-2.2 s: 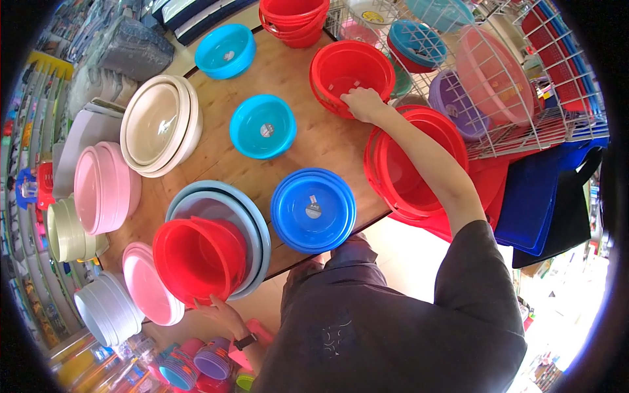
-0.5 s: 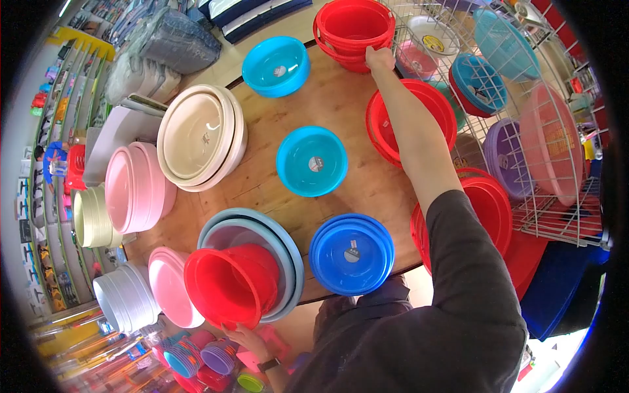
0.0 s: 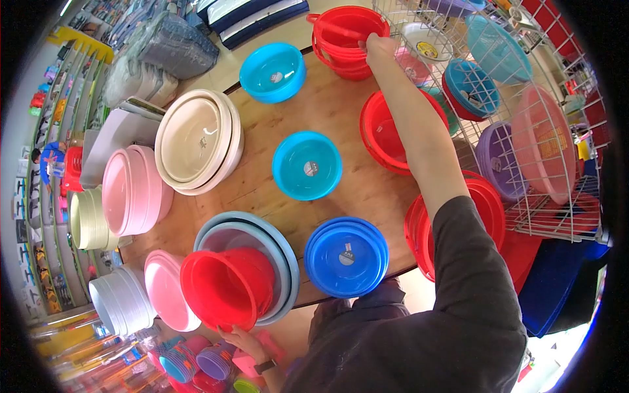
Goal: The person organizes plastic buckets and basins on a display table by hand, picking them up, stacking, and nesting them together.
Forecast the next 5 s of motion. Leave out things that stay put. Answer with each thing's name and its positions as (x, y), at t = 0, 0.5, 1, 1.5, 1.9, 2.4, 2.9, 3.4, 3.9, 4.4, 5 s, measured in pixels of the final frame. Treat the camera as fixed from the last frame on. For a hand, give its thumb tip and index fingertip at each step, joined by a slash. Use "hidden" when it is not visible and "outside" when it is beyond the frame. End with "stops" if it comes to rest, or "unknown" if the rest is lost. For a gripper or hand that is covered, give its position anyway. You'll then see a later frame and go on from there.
small red bucket with handle: (351, 33) (348, 33) (341, 33) (345, 12) (378, 10) (432, 97) (421, 114) (405, 125) stops
right hand: (373, 37)/(374, 34) (345, 13)/(352, 11) outside/(358, 1) outside outside (517, 66)/(507, 69) (469, 100)/(465, 97) (432, 135)/(430, 127) (419, 139)/(420, 132) (368, 70)/(370, 63) (340, 86)/(343, 71)

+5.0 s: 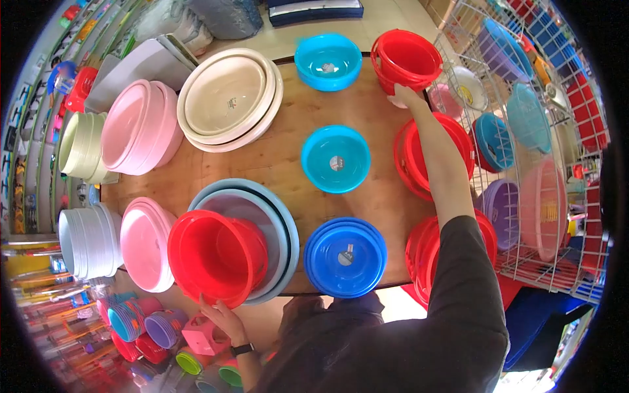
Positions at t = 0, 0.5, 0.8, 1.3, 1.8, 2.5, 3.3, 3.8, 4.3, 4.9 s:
small red bucket with handle: (407, 58) (405, 57) (402, 57) (396, 55) (416, 53) (395, 64) (465, 98) (475, 158) (460, 169) (441, 181)
right hand: (389, 98)/(395, 86) (392, 85)/(400, 81) (406, 61)/(415, 58) (424, 27)/(432, 31) (445, 30)/(450, 33) (435, 29)/(438, 32) (538, 75)/(532, 76) (538, 147)/(530, 143) (506, 153)/(499, 152) (466, 166)/(463, 165)

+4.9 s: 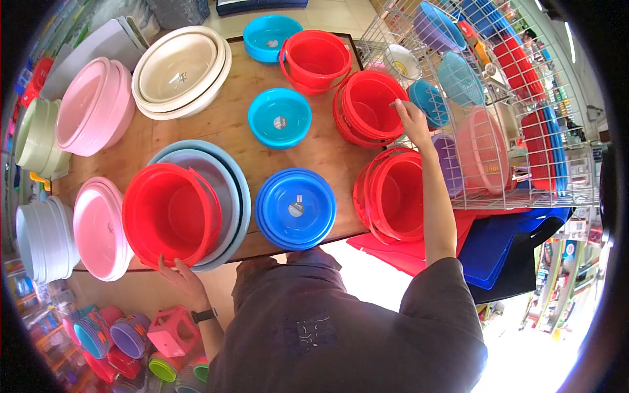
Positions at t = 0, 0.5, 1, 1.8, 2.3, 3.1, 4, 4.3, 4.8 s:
small red bucket with handle: (316, 61) (316, 61) (317, 57) (383, 50) (390, 95) (383, 94) (373, 103) stops
left hand: (175, 259)/(161, 256) (175, 261)/(161, 257) (175, 261)/(161, 257) (175, 262)/(163, 256) (175, 262)/(161, 256) (175, 261)/(161, 256) (174, 261)/(161, 255) (172, 261)/(152, 260) (161, 261)/(158, 255)
right hand: (397, 102)/(395, 104) (327, 87)/(333, 77) (309, 70)/(315, 72) (404, 68)/(404, 72) (388, 101)/(389, 98) (363, 125)/(365, 105) (368, 129)/(378, 134) (370, 128)/(377, 125) (362, 126)/(372, 127)

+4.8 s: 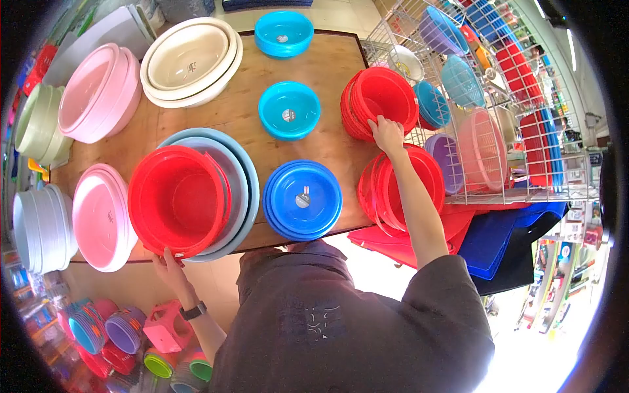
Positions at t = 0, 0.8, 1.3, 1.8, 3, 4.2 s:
large red bucket: (179, 200) (182, 202) (158, 201) (165, 160) (360, 27) (364, 25)
left hand: (167, 248)/(163, 243) (172, 245)/(160, 239) (158, 255)/(145, 245) (178, 230)/(143, 217) (232, 262)/(233, 259) (233, 249)/(233, 246)
right hand: (371, 121)/(379, 122) (370, 115)/(378, 115) (281, 195)/(274, 186) (266, 188)/(258, 182) (364, 40)/(362, 39) (354, 36)/(358, 41)

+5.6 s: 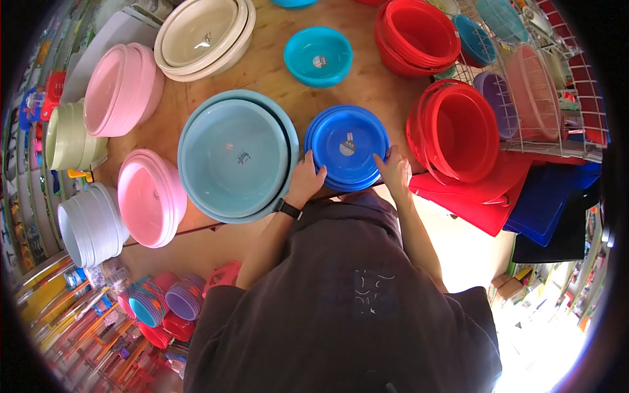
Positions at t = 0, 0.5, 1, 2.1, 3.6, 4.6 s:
small dark blue basin: (348, 147) (350, 144) (294, 138) (239, 158) hidden hidden
small dark blue basin: hidden hidden (352, 146) (351, 135) (238, 157) (257, 160)
small dark blue basin: hidden hidden hidden hidden (356, 149) (221, 150)
medium dark blue basin: hidden hidden hidden hidden (319, 149) (347, 147)
left hand: (324, 168)/(310, 152) (320, 156)/(313, 151) (271, 165)/(268, 155) (228, 181)/(216, 179) (227, 181)/(221, 176) (215, 185)/(214, 182)
right hand: (378, 157)/(389, 156) (383, 150)/(389, 149) (381, 140)/(378, 135) (385, 142)/(387, 140) (381, 156)/(385, 152) (383, 154)/(391, 148)

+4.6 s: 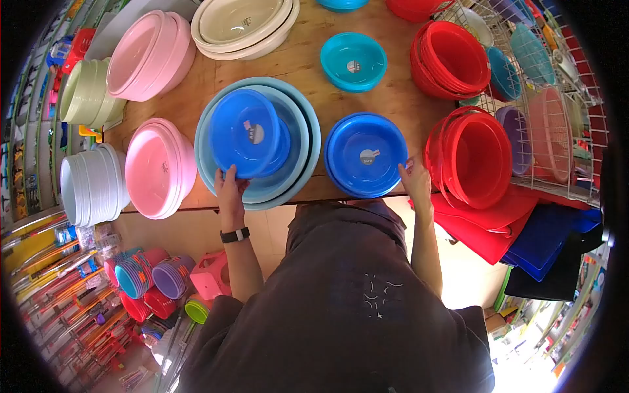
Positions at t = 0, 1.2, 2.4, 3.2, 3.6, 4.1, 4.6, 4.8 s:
small dark blue basin: (245, 133) (257, 143) hidden hidden hidden hidden hidden hidden
medium dark blue basin: (367, 154) (385, 133) (253, 139) (250, 141) (250, 141) hidden hidden hidden
medium dark blue basin: hidden (357, 181) (367, 155) (376, 144) (340, 139) (244, 134) (251, 142) (252, 142)
left hand: (232, 166)/(232, 163) (252, 157)/(250, 150) (236, 169)/(235, 169) (243, 161)/(228, 152) (303, 172)/(292, 152) (228, 167)/(217, 160) (232, 173)/(212, 167) (227, 170)/(207, 162)
right hand: (401, 167)/(409, 162) (414, 162)/(419, 162) (396, 172)/(406, 173) (407, 170)/(411, 167) (384, 169)/(384, 167) (396, 174)/(406, 173) stops

